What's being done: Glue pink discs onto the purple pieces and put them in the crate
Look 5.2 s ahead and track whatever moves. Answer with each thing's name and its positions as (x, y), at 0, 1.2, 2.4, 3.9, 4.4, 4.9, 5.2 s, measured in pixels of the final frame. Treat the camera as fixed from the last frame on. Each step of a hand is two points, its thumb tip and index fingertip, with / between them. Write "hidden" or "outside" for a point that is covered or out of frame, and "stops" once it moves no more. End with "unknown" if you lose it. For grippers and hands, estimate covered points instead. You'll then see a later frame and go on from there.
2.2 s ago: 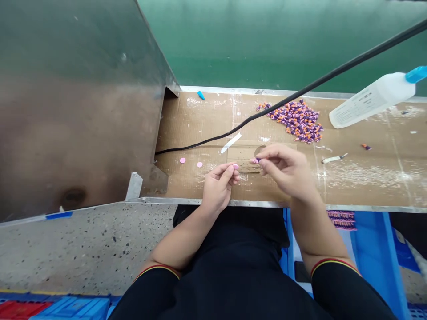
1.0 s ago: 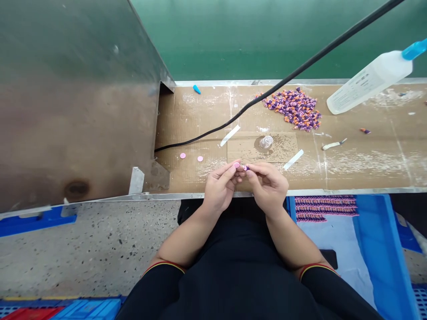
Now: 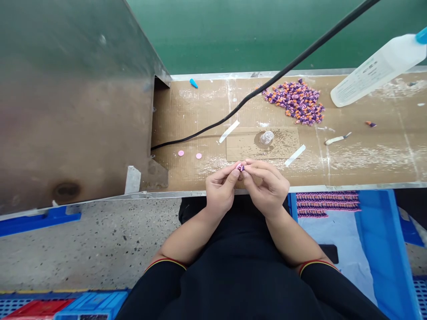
small purple piece: (241, 167) (240, 162) (239, 164) (355, 209) (332, 212) stops
small pink disc: (239, 166) (235, 163) (238, 162) (353, 211) hidden hidden hidden
left hand: (240, 170)/(238, 164) (233, 163)/(234, 163) (238, 169)/(238, 163) (248, 165)/(245, 164) stops
right hand: (243, 171)/(241, 171) (246, 161)/(240, 160) (243, 167)/(238, 165) (346, 208)/(348, 207) (332, 215)/(328, 212) stops

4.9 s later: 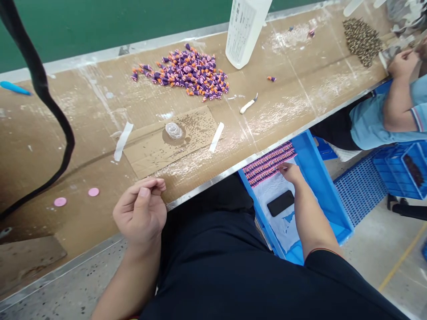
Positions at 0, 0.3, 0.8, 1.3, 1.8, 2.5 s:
white glue bottle with blue nozzle: (248, 28) (248, 28) (248, 28) (248, 28) (239, 34) (228, 146)
left hand: (149, 185)/(153, 183) (150, 185)/(153, 183) (150, 186)/(154, 184) (145, 188)/(157, 186) (134, 207)/(167, 190) (126, 225)/(170, 198)
right hand: (280, 169)/(276, 169) (281, 170)/(277, 169) (280, 169)/(276, 169) (275, 167)/(276, 169) (212, 20)/(240, 6) (212, 140)/(222, 128)

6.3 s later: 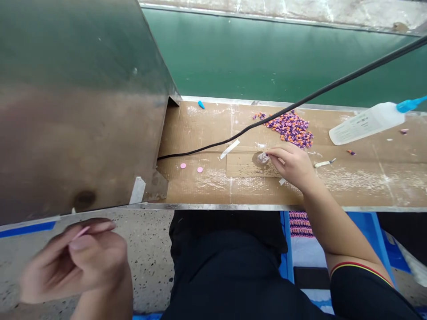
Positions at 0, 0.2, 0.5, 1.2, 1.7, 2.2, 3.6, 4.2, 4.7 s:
small purple piece: (266, 154) (282, 149) (281, 161) (257, 179) (255, 182) (248, 182) (296, 192) (329, 232) (325, 232)
small pink disc: hidden (157, 221) (214, 202) (246, 175) (244, 178) (246, 180) (293, 190) hidden hidden
right hand: (269, 153)/(263, 155) (283, 151)/(278, 151) (284, 162)/(279, 163) (257, 181)/(256, 179) (256, 184)/(254, 182) (250, 185)/(247, 181) (296, 191)/(296, 192) (329, 233)/(326, 233) (326, 235)/(320, 232)

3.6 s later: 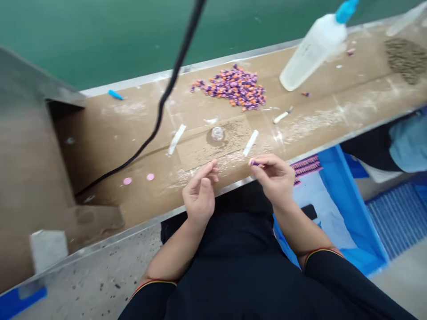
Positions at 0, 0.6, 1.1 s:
small purple piece: (255, 163) (307, 178) (304, 178)
left hand: (207, 177)/(211, 166) (216, 171)/(218, 171) (222, 170)/(222, 171)
right hand: (254, 162)/(255, 163) (307, 178)/(305, 179) (305, 181)/(300, 180)

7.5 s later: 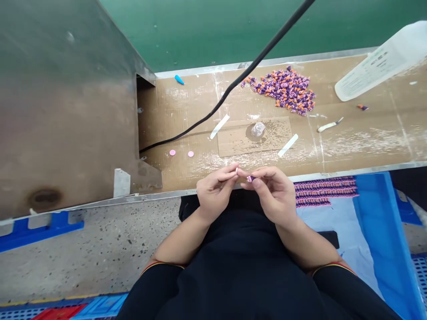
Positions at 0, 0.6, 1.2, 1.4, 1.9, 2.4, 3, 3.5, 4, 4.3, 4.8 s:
small purple piece: (250, 179) (255, 181) (244, 177) (245, 173) (243, 173) (244, 174) (247, 174) (260, 170) (298, 157) (299, 156) (355, 200)
small pink disc: (237, 170) (235, 172) (239, 168) (237, 167) (241, 171) (243, 172) (245, 172) (257, 170) (296, 157) (297, 156) (353, 201)
left hand: (239, 175)/(238, 175) (233, 174)/(234, 173) (241, 171)/(239, 165) (239, 171)/(236, 166) (242, 175)/(238, 170) (242, 177)/(241, 172) (244, 182)/(244, 174) (243, 180)/(241, 163) (232, 169)/(235, 161) (233, 167)/(236, 161) (244, 165)/(243, 161)
right hand: (252, 178)/(250, 178) (256, 180)/(254, 178) (247, 180)/(245, 177) (247, 177)/(245, 175) (245, 176)/(242, 176) (245, 177)/(243, 177) (247, 178)/(245, 180) (263, 173)/(262, 170) (301, 156)/(292, 155) (298, 158)/(296, 153) (353, 198)/(350, 198)

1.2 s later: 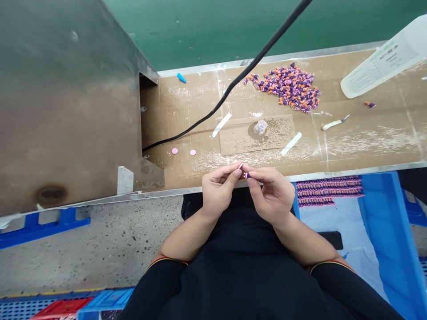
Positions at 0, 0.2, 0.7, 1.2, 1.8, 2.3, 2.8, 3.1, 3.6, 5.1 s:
small purple piece: (246, 175) (247, 172) (244, 171) (246, 172) (248, 173) (262, 169) (301, 155) (302, 154) (360, 200) hidden
small pink disc: (241, 166) (238, 165) (242, 170) (244, 171) (247, 171) (259, 169) (300, 156) (300, 155) (358, 201) hidden
left hand: (243, 170)/(241, 164) (241, 169)/(238, 164) (244, 173)/(240, 168) (244, 176)/(243, 171) (246, 180)/(246, 172) (245, 179)/(242, 161) (233, 167)/(236, 160) (235, 165)/(238, 159) (246, 163)/(245, 159) unknown
right hand: (249, 178)/(247, 176) (249, 176)/(247, 173) (247, 175)/(244, 174) (247, 176)/(244, 176) (249, 176)/(246, 178) (265, 171)/(264, 169) (305, 154)/(295, 153) (301, 156)/(299, 152) (358, 198)/(355, 198) (312, 124)/(306, 123)

